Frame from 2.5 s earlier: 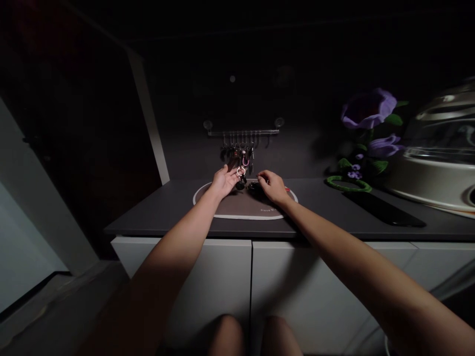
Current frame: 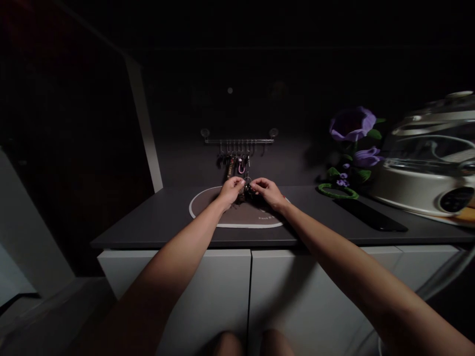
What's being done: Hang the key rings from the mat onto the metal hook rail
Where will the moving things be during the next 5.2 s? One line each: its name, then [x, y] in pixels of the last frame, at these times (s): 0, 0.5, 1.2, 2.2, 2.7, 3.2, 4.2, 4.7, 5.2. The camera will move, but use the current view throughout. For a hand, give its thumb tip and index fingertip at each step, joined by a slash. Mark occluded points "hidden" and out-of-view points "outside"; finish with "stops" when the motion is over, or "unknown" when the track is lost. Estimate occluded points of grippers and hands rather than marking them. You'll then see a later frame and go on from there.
key ring with dark brown fob: [249, 192] [249, 186] [257, 162] [254, 162] [254, 165] stops
left hand: [247, 181]/[245, 183] [249, 179]/[246, 180] [236, 181]/[238, 188] [237, 181]/[239, 189] [238, 182]/[240, 189] [240, 183]/[241, 190] [247, 197]/[245, 195] stops
right hand: [252, 183]/[252, 185] [252, 180]/[252, 182] [260, 150]/[261, 153] [254, 152]/[253, 153] [254, 152]/[255, 156] unknown

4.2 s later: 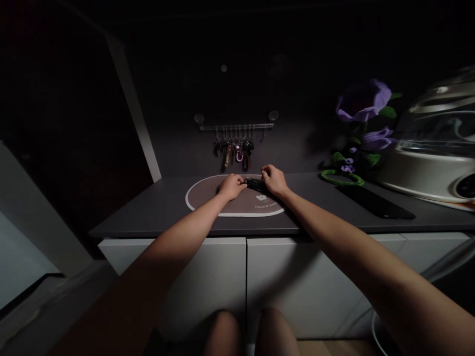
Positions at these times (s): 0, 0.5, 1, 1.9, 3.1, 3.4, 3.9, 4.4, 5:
key bunch with braided loop: [255, 184] [253, 184] [253, 184] [246, 181] [243, 184] [243, 184] [247, 181] [262, 163] [255, 145]
left hand: [246, 185]/[243, 183] [244, 183]/[244, 186] [244, 184]/[244, 186] [239, 171]/[241, 173] [243, 159]/[244, 164] [246, 160]/[246, 165] [245, 161]/[246, 166] [241, 170]/[242, 176] [242, 173]/[242, 179]
right hand: [264, 171]/[260, 170] [261, 173]/[257, 172] [260, 175]/[256, 174] [246, 185]/[248, 176] [252, 168]/[251, 169] [249, 170]/[249, 169] [253, 166]/[253, 168] [264, 147]/[264, 153] [260, 133]/[258, 137]

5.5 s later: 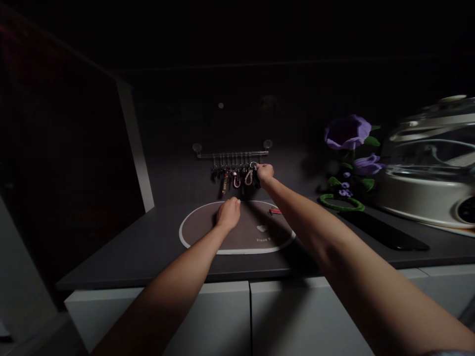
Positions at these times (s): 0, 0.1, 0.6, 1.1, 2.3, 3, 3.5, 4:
key ring with red tag: [275, 212] [275, 212] [275, 212] [275, 212] [272, 212] [261, 210] stops
left hand: [238, 200]/[239, 207] [238, 200]/[239, 207] [238, 200]/[239, 207] [241, 202]/[242, 206] [250, 211]/[251, 212] [256, 210]/[257, 210] [255, 204]/[255, 208] [256, 203]/[255, 207]
right hand: [256, 164]/[255, 167] [256, 165]/[254, 168] [255, 167]/[253, 168] [258, 173]/[257, 173] [271, 212]/[268, 212] [262, 208]/[262, 207] [260, 209]/[261, 208] [260, 204]/[261, 206]

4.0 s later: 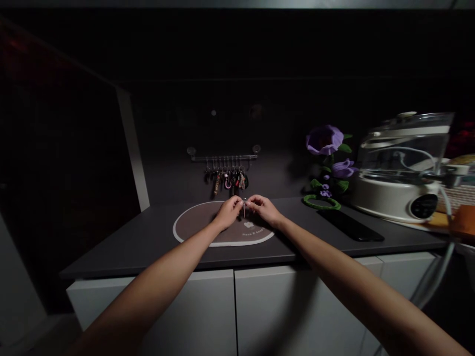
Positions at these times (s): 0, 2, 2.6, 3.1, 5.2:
key bunch with braided loop: [242, 180] [242, 180] [242, 180] [242, 180] [238, 202]
key ring with red tag: [244, 208] [249, 175] [249, 175] [249, 175] hidden
key ring with pink loop: [227, 182] [227, 182] [227, 182] [227, 182] [215, 201]
key ring with brown strap: [217, 184] [217, 184] [217, 184] [217, 184] [212, 204]
left hand: [243, 202]/[242, 205] [235, 204]/[235, 199] [224, 223]/[206, 189] [224, 228]/[205, 194] [212, 187]/[214, 187]

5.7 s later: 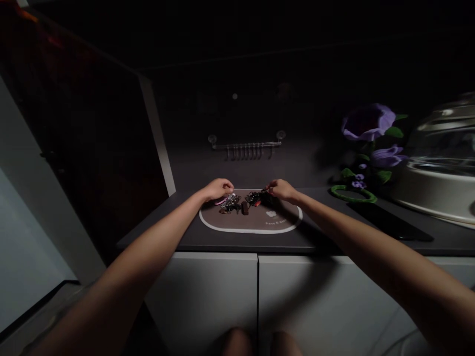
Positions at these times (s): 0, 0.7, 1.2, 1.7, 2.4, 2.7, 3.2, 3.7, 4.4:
left hand: [234, 192]/[234, 191] [212, 183]/[215, 206] [219, 182]/[220, 203] [230, 191]/[231, 191] [227, 205]/[235, 205] [227, 206]/[232, 206] [227, 202]/[227, 199] [224, 185]/[222, 185] [229, 191]/[225, 189]
right hand: [268, 191]/[265, 191] [264, 181]/[265, 205] [260, 180]/[259, 203] [240, 186]/[238, 181] [241, 196]/[238, 195] [241, 195]/[238, 195] [241, 195]/[238, 194] [236, 192]/[233, 190] [229, 195]/[231, 194]

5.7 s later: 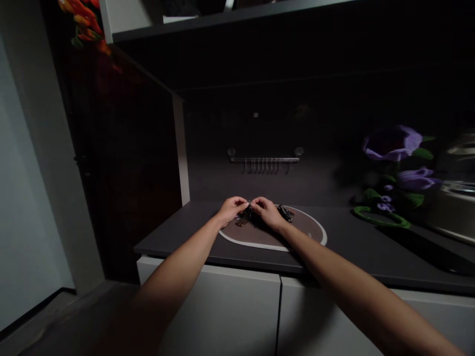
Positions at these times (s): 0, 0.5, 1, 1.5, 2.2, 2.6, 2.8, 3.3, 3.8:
small black key ring: [249, 208] [250, 181] [248, 178] [245, 176] stops
left hand: [251, 204]/[248, 204] [238, 199]/[239, 204] [238, 200]/[240, 204] [238, 201]/[241, 204] [240, 204]/[243, 205] [247, 212]/[250, 213] [250, 217]/[253, 217] [251, 218]/[254, 220] [248, 208]/[248, 210]
right hand: [251, 204]/[252, 205] [251, 176]/[252, 178] unknown

